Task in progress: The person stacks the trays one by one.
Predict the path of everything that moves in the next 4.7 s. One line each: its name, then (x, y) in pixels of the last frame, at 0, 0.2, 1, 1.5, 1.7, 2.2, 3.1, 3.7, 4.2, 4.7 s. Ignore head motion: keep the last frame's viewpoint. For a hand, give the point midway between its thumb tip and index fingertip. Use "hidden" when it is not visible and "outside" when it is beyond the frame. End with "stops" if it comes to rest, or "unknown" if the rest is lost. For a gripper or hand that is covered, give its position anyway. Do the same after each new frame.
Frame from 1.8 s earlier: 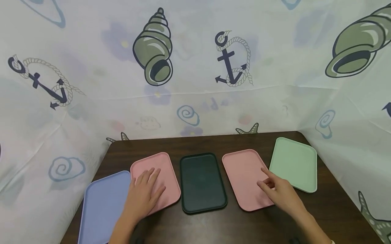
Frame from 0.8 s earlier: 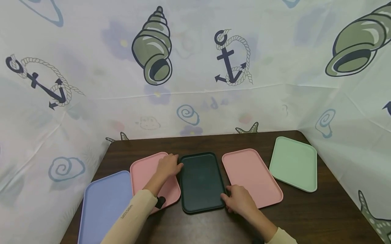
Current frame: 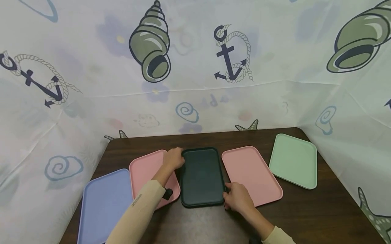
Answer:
left hand: (178, 154) (179, 150) (179, 149) (179, 149) (179, 149) (180, 149) (185, 151) (212, 157) (219, 157) (220, 153)
right hand: (220, 188) (219, 185) (218, 181) (218, 181) (218, 181) (218, 181) (227, 182) (278, 182) (283, 187) (278, 186)

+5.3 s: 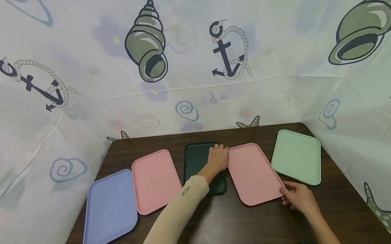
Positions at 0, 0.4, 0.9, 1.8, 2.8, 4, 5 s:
pink tray: (254, 174) (254, 174) (254, 174) (256, 174) (250, 173) (208, 167) (203, 165)
left hand: (223, 152) (223, 152) (223, 152) (223, 150) (216, 148) (184, 141) (185, 139)
right hand: (277, 185) (277, 186) (278, 186) (281, 187) (275, 186) (226, 186) (218, 185)

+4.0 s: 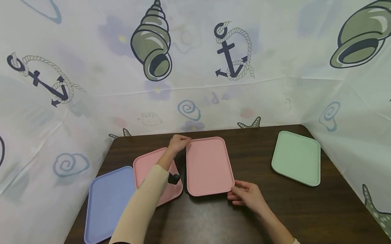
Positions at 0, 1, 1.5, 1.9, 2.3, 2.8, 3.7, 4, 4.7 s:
left hand: (186, 139) (186, 138) (187, 138) (187, 139) (186, 139) (186, 140) (181, 144) (173, 152) (131, 155)
right hand: (227, 184) (219, 184) (220, 183) (221, 183) (221, 183) (221, 184) (222, 183) (225, 183) (197, 200)

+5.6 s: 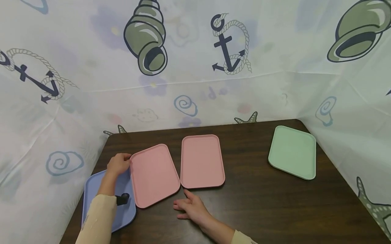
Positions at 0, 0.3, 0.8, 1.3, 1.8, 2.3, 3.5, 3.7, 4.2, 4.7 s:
pink tray: (155, 175) (155, 175) (154, 175) (155, 175) (154, 174) (155, 174) (188, 163) (195, 159) (201, 157) (202, 158)
left hand: (126, 158) (127, 158) (127, 158) (127, 158) (126, 156) (127, 155) (162, 139) (168, 136) (176, 134) (177, 136)
right hand: (176, 196) (173, 194) (171, 193) (171, 193) (170, 193) (174, 190) (206, 186) (211, 183) (216, 181) (216, 181)

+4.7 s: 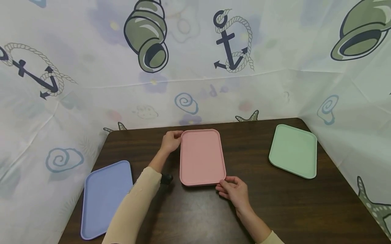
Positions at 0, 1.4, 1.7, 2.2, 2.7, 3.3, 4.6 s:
left hand: (177, 134) (178, 137) (178, 138) (178, 137) (178, 140) (170, 152) (68, 230)
right hand: (217, 179) (216, 180) (216, 181) (217, 181) (217, 180) (215, 183) (144, 209)

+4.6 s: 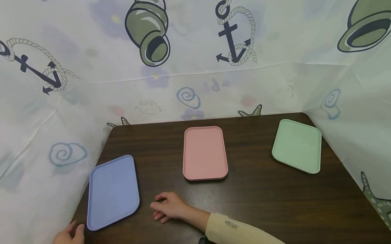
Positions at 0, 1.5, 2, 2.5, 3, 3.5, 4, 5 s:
blue tray: (113, 191) (114, 193) (115, 194) (119, 191) (125, 183) (138, 165) (157, 158) (193, 151)
left hand: (73, 224) (83, 224) unknown
right hand: (147, 203) (133, 203) (135, 203) (138, 200) (144, 192) (157, 178) (175, 174) (211, 170)

